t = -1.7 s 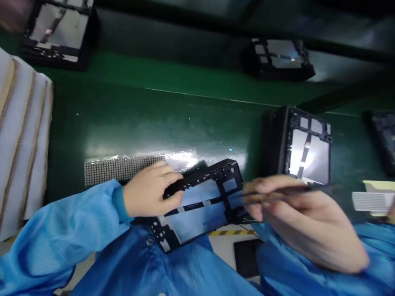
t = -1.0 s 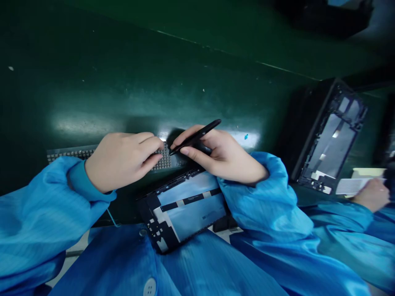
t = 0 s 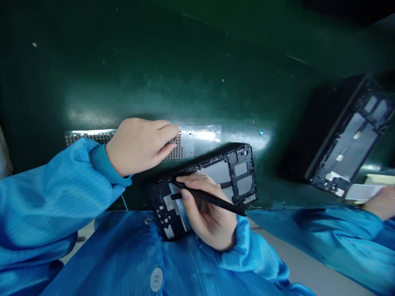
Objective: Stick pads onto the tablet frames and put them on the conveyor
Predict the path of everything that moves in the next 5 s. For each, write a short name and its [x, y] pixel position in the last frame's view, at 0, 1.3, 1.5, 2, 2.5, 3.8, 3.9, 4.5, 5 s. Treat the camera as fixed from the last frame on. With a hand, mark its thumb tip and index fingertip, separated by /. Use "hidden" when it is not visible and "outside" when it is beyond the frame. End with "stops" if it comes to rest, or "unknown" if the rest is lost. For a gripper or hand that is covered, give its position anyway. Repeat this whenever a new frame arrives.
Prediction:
black tweezers: [210, 198] [228, 186] [226, 188] [216, 136] [273, 141] [215, 139] [215, 136] [274, 168] [214, 140]
right hand: [186, 191]/[184, 185] [198, 183]/[199, 180] [194, 184]/[197, 181] [194, 148]/[189, 143] [226, 149]/[224, 143] [192, 147]/[186, 146] [196, 147]/[191, 146] [240, 161]/[244, 158] [196, 152]/[191, 147]

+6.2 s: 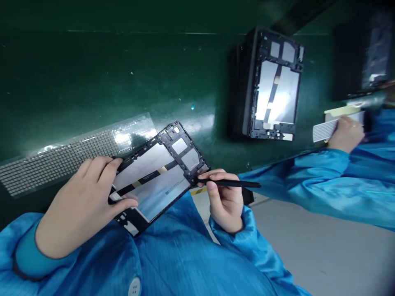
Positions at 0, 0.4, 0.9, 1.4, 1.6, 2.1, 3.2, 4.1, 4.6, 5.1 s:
black tweezers: [230, 183] [238, 201] [272, 121] [265, 144] [262, 155] [251, 190] [126, 111] [142, 188] [130, 112] [157, 141]
black tablet frame with silver panel: [157, 178] [157, 178] [199, 113] [156, 12] outside outside outside hidden hidden hidden
black tablet frame with silver panel: hidden hidden outside outside outside [131, 135] [139, 181] stops
left hand: [137, 196]/[128, 159] [138, 197]/[121, 160] [132, 166]/[108, 120] [105, 153]/[104, 133] [98, 148]/[102, 137] [102, 154]/[107, 136] [112, 147]/[121, 146] [113, 147]/[124, 142] stops
right hand: [208, 181]/[209, 179] [212, 190]/[211, 190] [212, 110]/[213, 103] unknown

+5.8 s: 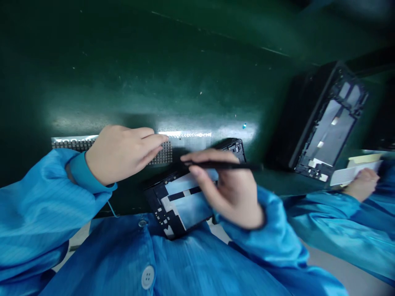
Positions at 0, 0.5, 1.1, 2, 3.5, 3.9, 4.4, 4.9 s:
black tweezers: [222, 165] [201, 125] [255, 169] [199, 124] [200, 126] [299, 135] [285, 213] [279, 222]
black tablet frame with silver panel: [193, 192] [193, 192] [193, 192] [193, 192] [193, 192] [193, 192] [214, 191] [217, 192]
left hand: [158, 144]/[162, 141] [158, 145]/[161, 142] [157, 143]/[162, 139] [158, 143]/[162, 139] [158, 144]/[163, 139] [163, 157]/[163, 142] [184, 207]/[171, 159] [187, 206]/[173, 159]
right hand: [185, 167]/[183, 160] [177, 137]/[176, 133] [228, 163]/[230, 162] [177, 138]/[174, 135] [179, 141]/[174, 137] [268, 148]/[252, 145] [261, 205]/[264, 204] [259, 210]/[264, 210]

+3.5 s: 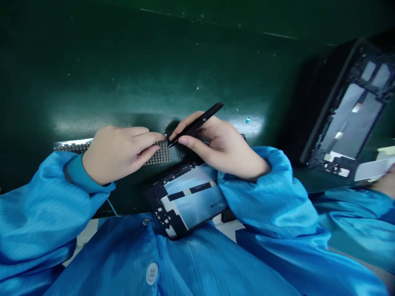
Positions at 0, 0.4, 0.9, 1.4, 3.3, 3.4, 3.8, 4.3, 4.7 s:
black tweezers: [196, 124] [299, 129] [294, 212] [287, 221] [340, 292] outside [229, 139] [201, 138] [211, 176]
black tablet frame with silver panel: [190, 196] [190, 196] [208, 188] [212, 189] outside stops
black tablet frame with silver panel: hidden hidden hidden hidden [199, 114] [227, 170] [185, 196] stops
left hand: [155, 144]/[162, 138] [160, 156]/[161, 142] [184, 206]/[171, 159] [187, 206]/[172, 158] [196, 146]/[182, 117] [194, 191]/[188, 161] [167, 154]/[165, 150] [163, 150]/[162, 149] [161, 148]/[161, 148]
right hand: [175, 140]/[171, 137] [264, 144]/[249, 141] [267, 203]/[270, 202] [264, 209]/[270, 209] outside/[264, 279] outside/[313, 265] [204, 153]/[199, 141] [182, 147]/[176, 144] [187, 176]/[188, 168]

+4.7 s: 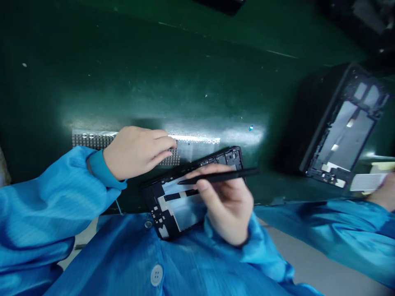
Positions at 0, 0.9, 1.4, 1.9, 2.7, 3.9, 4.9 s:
black tweezers: [219, 176] [210, 143] [215, 146] [211, 190] [210, 145] [210, 150] [259, 169]
right hand: [196, 175]/[197, 167] [189, 150]/[187, 147] [191, 157]/[191, 154] [184, 185]/[187, 183] [188, 154]/[186, 151] [188, 159]/[185, 154] [225, 165]/[229, 162]

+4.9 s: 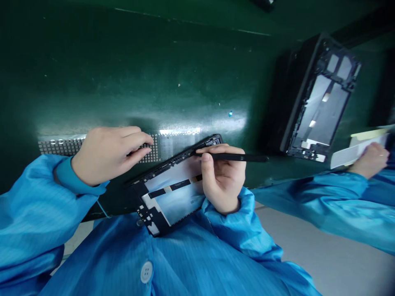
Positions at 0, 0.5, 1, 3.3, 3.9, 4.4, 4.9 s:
black tweezers: [233, 157] [187, 147] [252, 159] hidden [324, 184] [179, 113] [216, 148]
black tablet frame with silver panel: hidden hidden hidden outside [201, 201] [173, 192] [173, 192]
left hand: [146, 145]/[149, 144] [147, 145]/[150, 146] [153, 158]/[151, 150] [136, 41]/[142, 62] [177, 202]/[177, 193] [145, 142]/[148, 141] [145, 142]/[150, 140]
right hand: [203, 156]/[206, 153] [166, 158]/[163, 153] [227, 165]/[225, 160] outside [289, 179]/[265, 165] [155, 128]/[156, 126] [184, 153]/[182, 142]

